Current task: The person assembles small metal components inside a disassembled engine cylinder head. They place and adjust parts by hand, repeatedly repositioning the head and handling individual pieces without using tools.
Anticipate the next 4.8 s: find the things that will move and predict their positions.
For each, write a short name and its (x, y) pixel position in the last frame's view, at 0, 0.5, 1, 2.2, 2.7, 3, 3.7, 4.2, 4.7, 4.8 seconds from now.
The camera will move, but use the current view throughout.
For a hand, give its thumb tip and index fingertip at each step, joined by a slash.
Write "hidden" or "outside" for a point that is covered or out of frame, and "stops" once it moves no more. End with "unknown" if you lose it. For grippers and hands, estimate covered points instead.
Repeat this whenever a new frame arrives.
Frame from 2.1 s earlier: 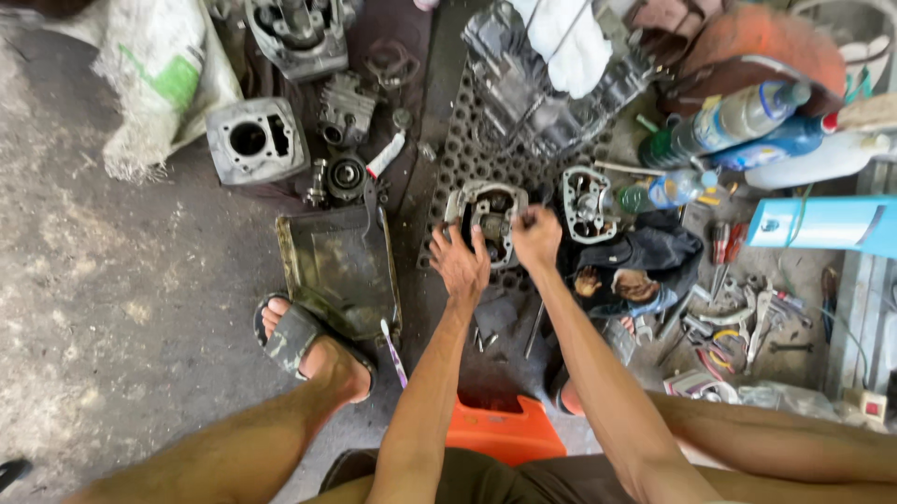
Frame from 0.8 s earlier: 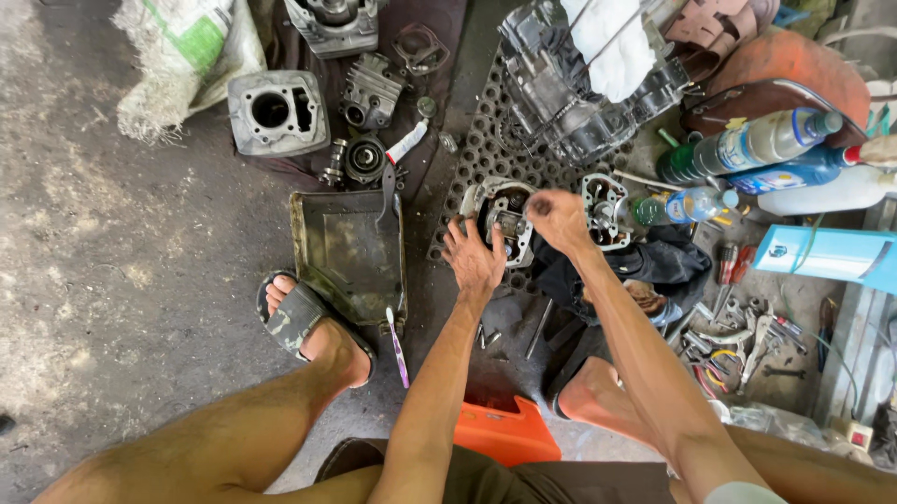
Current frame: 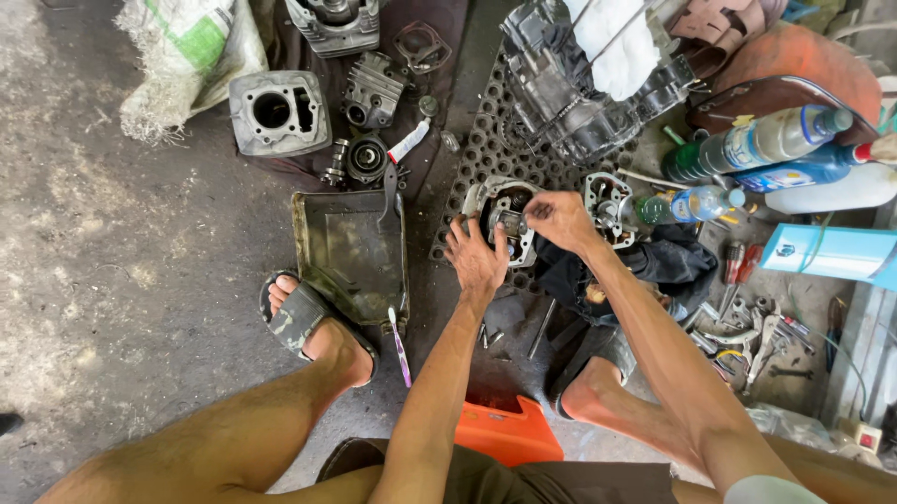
small dark piece of sandpaper: (538, 211) (545, 202) (543, 202) (542, 226) (532, 235) (540, 229) (542, 239) (542, 225) (534, 254) (535, 257)
right hand: (525, 222)/(524, 216) (528, 210)/(528, 203) (527, 206)/(527, 201) (528, 240)/(527, 231) (516, 244)/(519, 241) (523, 234)/(527, 228) (531, 238)/(532, 232) (528, 225)/(528, 218) (517, 253)/(519, 248) (520, 256)/(522, 251)

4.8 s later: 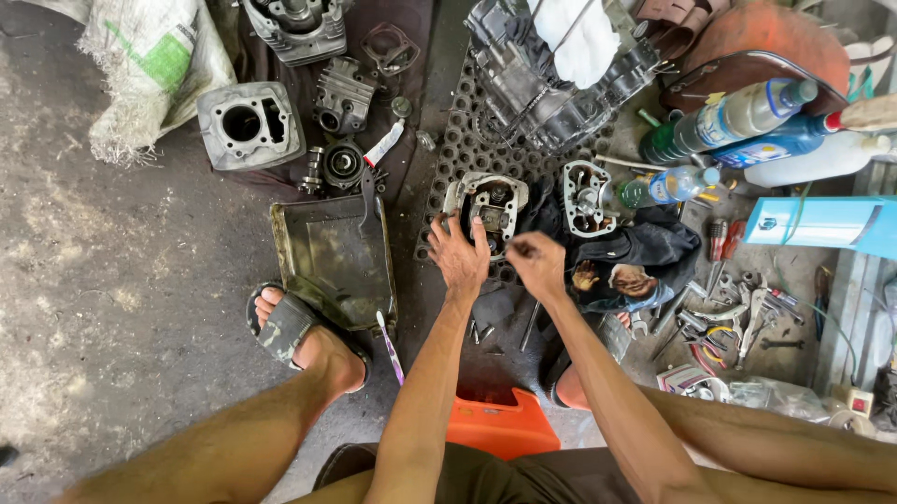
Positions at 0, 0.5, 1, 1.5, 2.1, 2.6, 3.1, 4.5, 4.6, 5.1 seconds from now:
small dark piece of sandpaper: (520, 249) (530, 213) (534, 218) (519, 247) (532, 228) (526, 205) (529, 210) (525, 204) (529, 192) (529, 201)
right hand: (505, 249)/(506, 244) (514, 209)/(516, 208) (525, 214)/(528, 211) (507, 246)/(510, 239) (524, 223)/(524, 217) (511, 203)/(514, 199) (513, 208)/(520, 202) (517, 200)/(522, 199) (521, 185)/(525, 185) (518, 198)/(520, 194)

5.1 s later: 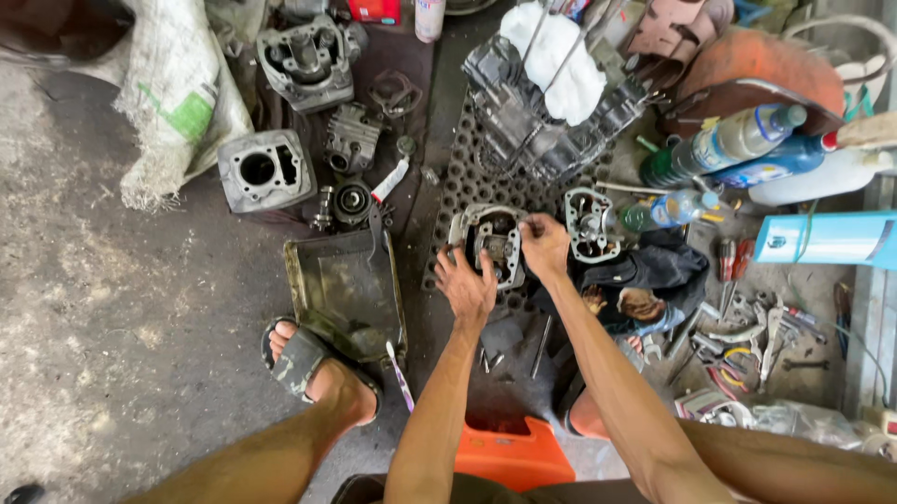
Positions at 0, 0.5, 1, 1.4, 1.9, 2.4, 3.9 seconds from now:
small dark piece of sandpaper: (533, 228) (534, 220) (530, 222) (529, 221) (529, 247) (529, 231) (555, 260)
left hand: (481, 251)/(464, 254) (481, 248)/(462, 250) (481, 249)/(463, 244) (483, 251)/(464, 253) (481, 249)/(464, 251) (481, 250)/(463, 248) (517, 260)/(467, 232)
right hand: (522, 226)/(523, 222) (525, 217)/(524, 213) (522, 218)/(524, 218) (522, 220)/(526, 216) (517, 247)/(520, 241) (522, 228)/(525, 226) (554, 258)/(551, 252)

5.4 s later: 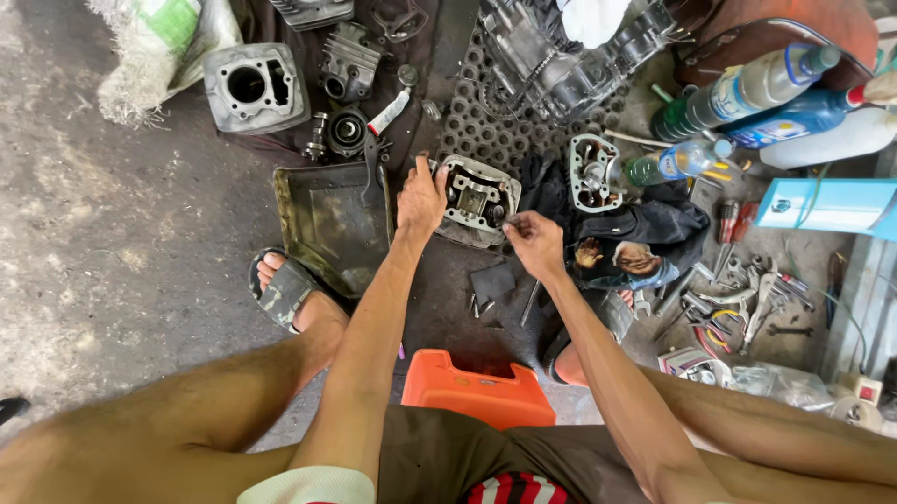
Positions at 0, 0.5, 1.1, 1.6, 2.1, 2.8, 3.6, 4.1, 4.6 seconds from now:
left hand: (444, 170)/(427, 158) (463, 189)/(423, 154) (464, 186)/(423, 153) (465, 184)/(422, 152) (460, 189)/(426, 156) (463, 188)/(426, 155) (511, 207)/(517, 207) (510, 208)/(500, 203) (457, 186)/(427, 174)
right hand: (504, 229)/(507, 222) (509, 227)/(510, 220) (508, 222)/(508, 215) (506, 224)/(506, 219) (511, 218)/(508, 214) (511, 216)/(511, 215) (523, 213)/(520, 209) (523, 213)/(522, 215) (503, 223)/(501, 223)

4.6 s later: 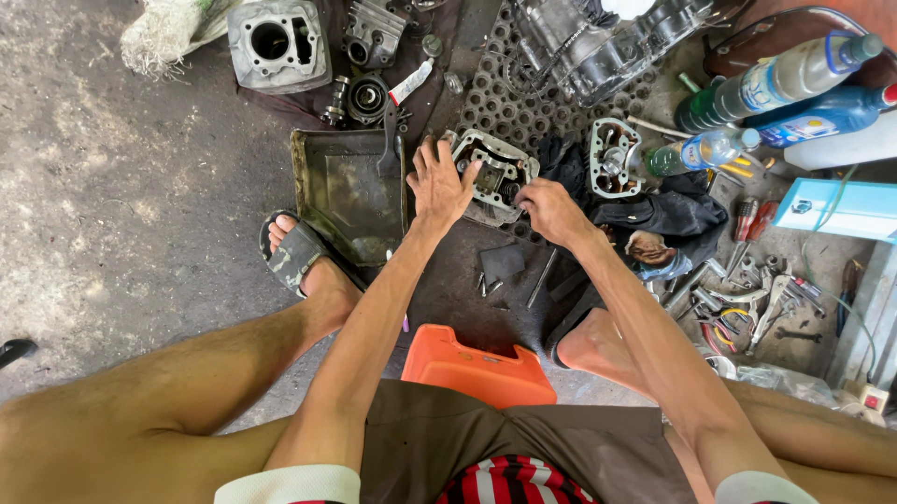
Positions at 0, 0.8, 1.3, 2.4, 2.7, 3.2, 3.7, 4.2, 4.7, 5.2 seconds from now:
left hand: (476, 162)/(447, 148) (487, 201)/(444, 145) (489, 200)/(447, 149) (490, 203)/(450, 151) (490, 203)/(448, 149) (491, 202)/(448, 150) (490, 202)/(446, 146) (489, 201)/(446, 147) (492, 202)/(447, 149) (497, 215)/(481, 201)

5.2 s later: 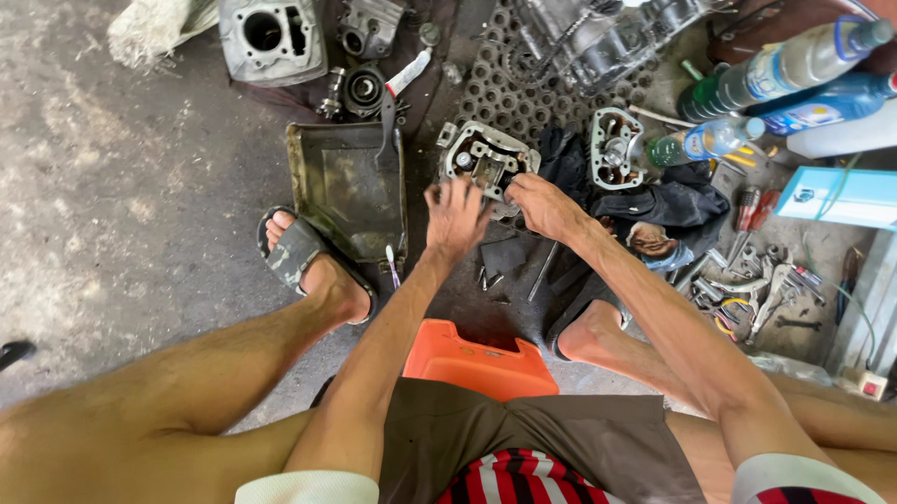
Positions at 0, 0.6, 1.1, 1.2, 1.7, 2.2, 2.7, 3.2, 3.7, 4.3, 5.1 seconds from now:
small dark piece of sandpaper: (510, 193) (534, 201) (537, 202) (535, 201) (532, 197) (537, 193) (533, 191) (530, 192) (531, 195) (562, 178) (554, 184)
left hand: (493, 206)/(477, 192) (519, 203)/(511, 203) (516, 201)/(510, 203) (514, 210)/(508, 206) (527, 202)/(515, 200) (525, 202)/(519, 209) (476, 235)/(473, 243) (454, 139)/(421, 130) (477, 163)/(432, 136) (494, 187)/(442, 191) (475, 166)/(441, 162)
right hand: (510, 200)/(510, 200) (532, 197)/(531, 192) (533, 199)/(531, 194) (531, 199)/(529, 194) (527, 196)/(525, 190) (532, 192)/(530, 187) (526, 193)/(523, 186) (520, 195)/(519, 189) (519, 197)/(520, 191) (553, 176)/(549, 169) (541, 180)/(540, 175)

